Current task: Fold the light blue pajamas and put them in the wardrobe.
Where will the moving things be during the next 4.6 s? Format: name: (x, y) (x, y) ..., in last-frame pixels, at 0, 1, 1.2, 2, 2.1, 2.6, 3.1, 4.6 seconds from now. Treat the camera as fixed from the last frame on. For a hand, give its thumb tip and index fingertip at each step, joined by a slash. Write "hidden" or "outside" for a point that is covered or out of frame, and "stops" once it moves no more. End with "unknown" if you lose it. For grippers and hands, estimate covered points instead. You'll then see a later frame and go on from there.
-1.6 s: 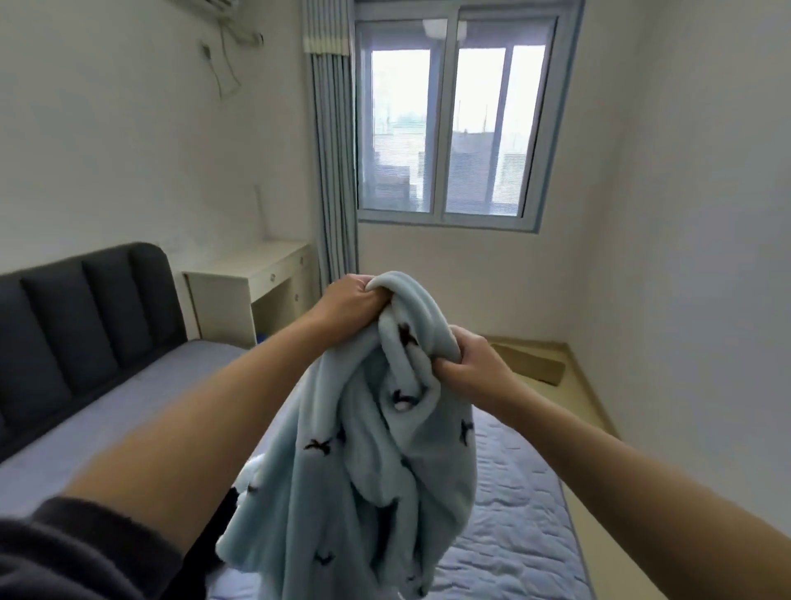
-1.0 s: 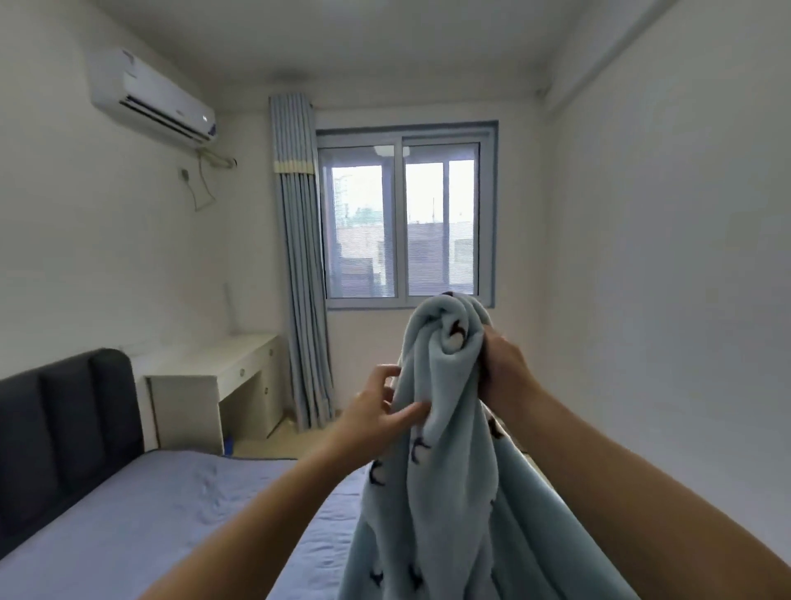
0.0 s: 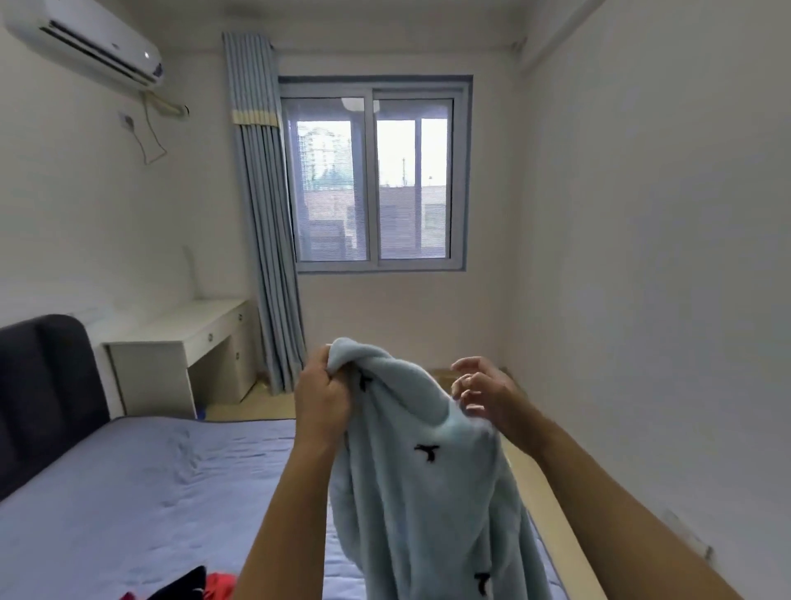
light blue penguin-print pajama top: (423, 495) (353, 555) (328, 584) (391, 563) (394, 566) (367, 571) (384, 574) outside
left hand: (336, 360)/(350, 346) (278, 381)/(275, 392) (268, 386)/(245, 411) (359, 488)/(330, 433) (343, 465)/(347, 450) (307, 433)/(307, 422) (285, 464)/(279, 469) outside
right hand: (461, 386)/(452, 375) (336, 514)/(344, 465) (329, 537)/(324, 534) (367, 420)/(365, 431) (377, 419)/(374, 425) (412, 489)/(410, 488) (430, 453)/(433, 451) outside

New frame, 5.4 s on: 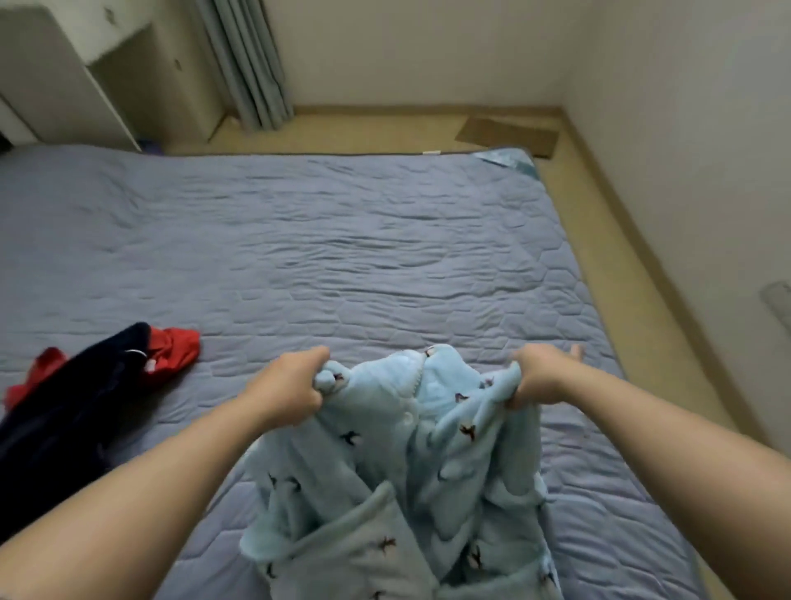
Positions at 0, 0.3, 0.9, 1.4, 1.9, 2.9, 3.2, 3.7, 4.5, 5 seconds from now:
light blue penguin-print pajama top: (408, 482) (414, 347) hidden hidden hidden hidden hidden (442, 321) (445, 376) (427, 454)
left hand: (309, 383)/(313, 374) (131, 139)/(128, 104) unknown
right hand: (501, 396)/(514, 377) (762, 217)/(735, 163) unknown

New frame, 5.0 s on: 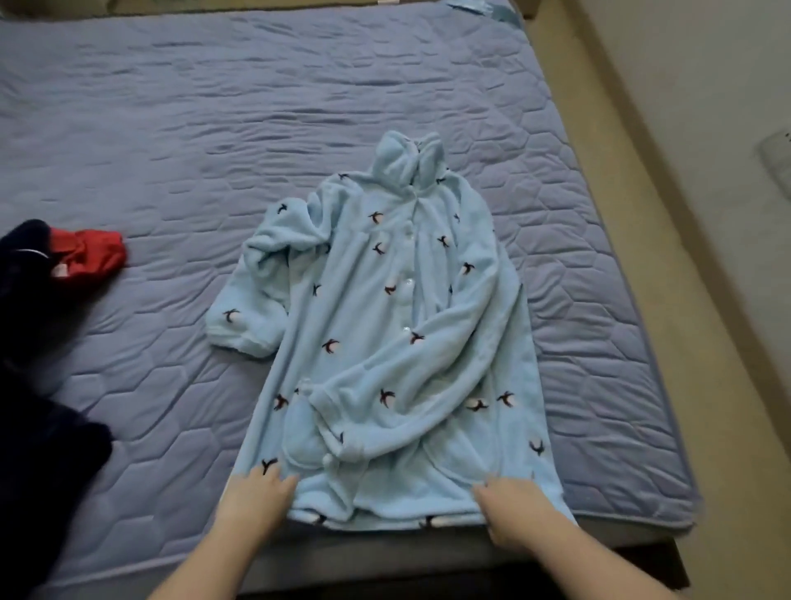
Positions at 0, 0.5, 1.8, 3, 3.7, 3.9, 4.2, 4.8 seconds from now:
light blue penguin-print pajama top: (398, 334) (397, 339) (400, 319) (410, 351) (418, 361) (422, 364) stops
left hand: (279, 530)/(288, 495) (351, 419)/(344, 405) (510, 400)/(501, 370) (251, 582)/(259, 587) outside/(353, 557) outside/(376, 585) outside/(290, 564) (270, 556)/(252, 551)
right hand: (492, 515)/(482, 500) (428, 417)/(432, 422) outside (609, 513)/(619, 516) (564, 553)/(543, 505) (599, 569)/(578, 538) (547, 573)/(527, 529) (612, 528)/(618, 504)

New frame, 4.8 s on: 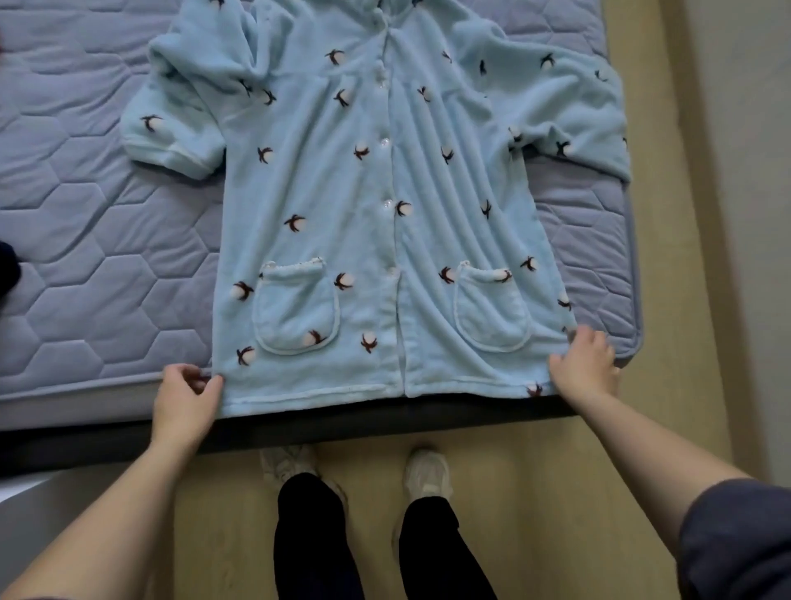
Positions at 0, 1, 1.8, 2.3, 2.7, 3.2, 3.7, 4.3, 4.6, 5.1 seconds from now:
light blue penguin-print pajama top: (388, 200) (373, 185) (192, 60) (152, 12) outside (183, 72) (107, 56) (163, 11) outside outside
left hand: (223, 377)/(203, 372) (163, 165)/(160, 189) outside outside outside outside outside outside outside outside
right hand: (560, 355)/(569, 338) (292, 206)/(307, 160) (125, 70)/(145, 44) (114, 106)/(138, 61) (144, 51)/(151, 28) (116, 53)/(128, 49) outside/(14, 29) (160, 74)/(175, 40) (173, 80)/(180, 41) (111, 8)/(122, 64)

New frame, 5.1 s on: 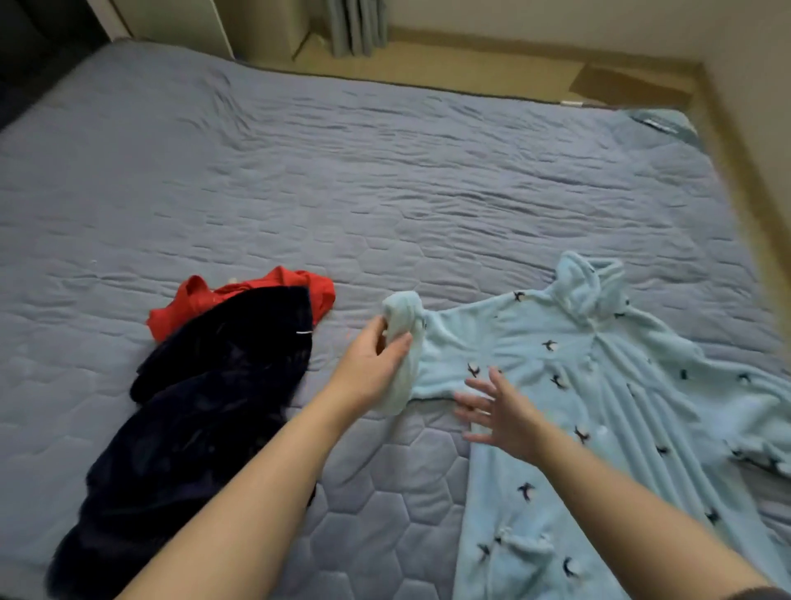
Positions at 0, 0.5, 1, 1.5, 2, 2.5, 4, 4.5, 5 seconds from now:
light blue penguin-print pajama top: (599, 445) (672, 495) (630, 490) (591, 461) (571, 435) (607, 473) (679, 510) (629, 464) (691, 437)
left hand: (417, 335)/(414, 322) (703, 548)/(711, 544) (532, 506)/(533, 503) (499, 397)/(498, 392) (470, 389)/(474, 379) (482, 595)/(464, 584) outside (764, 439)/(721, 412) (763, 398)/(725, 370)
right hand: (485, 367)/(461, 381) (755, 524)/(717, 503) (688, 538)/(674, 512) (539, 350)/(544, 333) (502, 341)/(509, 315) (614, 566)/(604, 516) outside (783, 394)/(771, 380) outside

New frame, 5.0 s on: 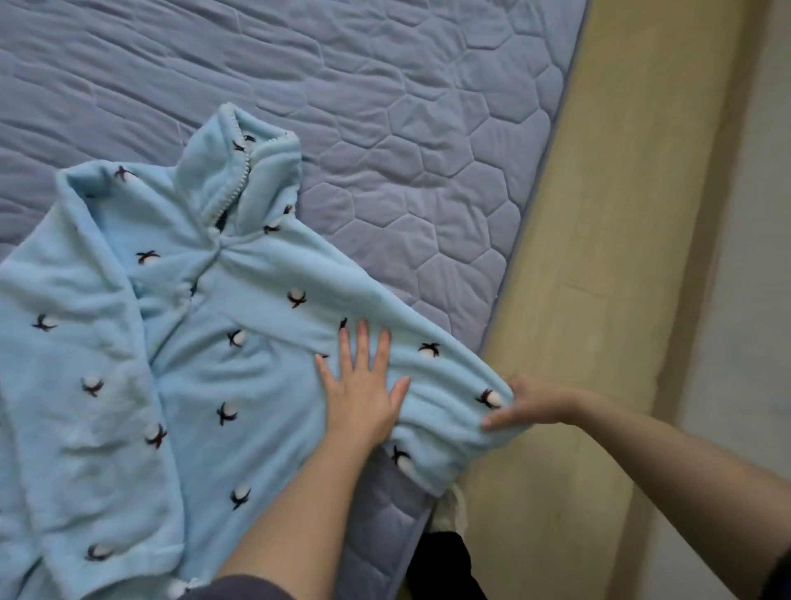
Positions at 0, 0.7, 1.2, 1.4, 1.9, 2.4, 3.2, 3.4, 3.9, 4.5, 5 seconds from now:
light blue penguin-print pajama top: (161, 414) (179, 430) (169, 473) (125, 495) (24, 501) (75, 466) (141, 431) (129, 436) (132, 437) (95, 423) (110, 421)
left hand: (405, 372)/(380, 325) (420, 489)/(410, 473) (626, 563)/(616, 534) outside/(665, 497) outside (175, 543)/(172, 555) (312, 420)/(313, 409) (269, 443)/(285, 454) (45, 454)/(43, 462) (140, 420)/(106, 374) (251, 435)/(239, 386)
right hand: (475, 425)/(476, 410) (622, 501)/(635, 480) (705, 496)/(719, 532) (705, 422)/(676, 471) (257, 454)/(239, 462) (300, 389)/(312, 362) (347, 282)/(353, 279) (348, 290)/(348, 281) (343, 301)/(343, 292) (306, 311)/(309, 264) (283, 379)/(290, 326)

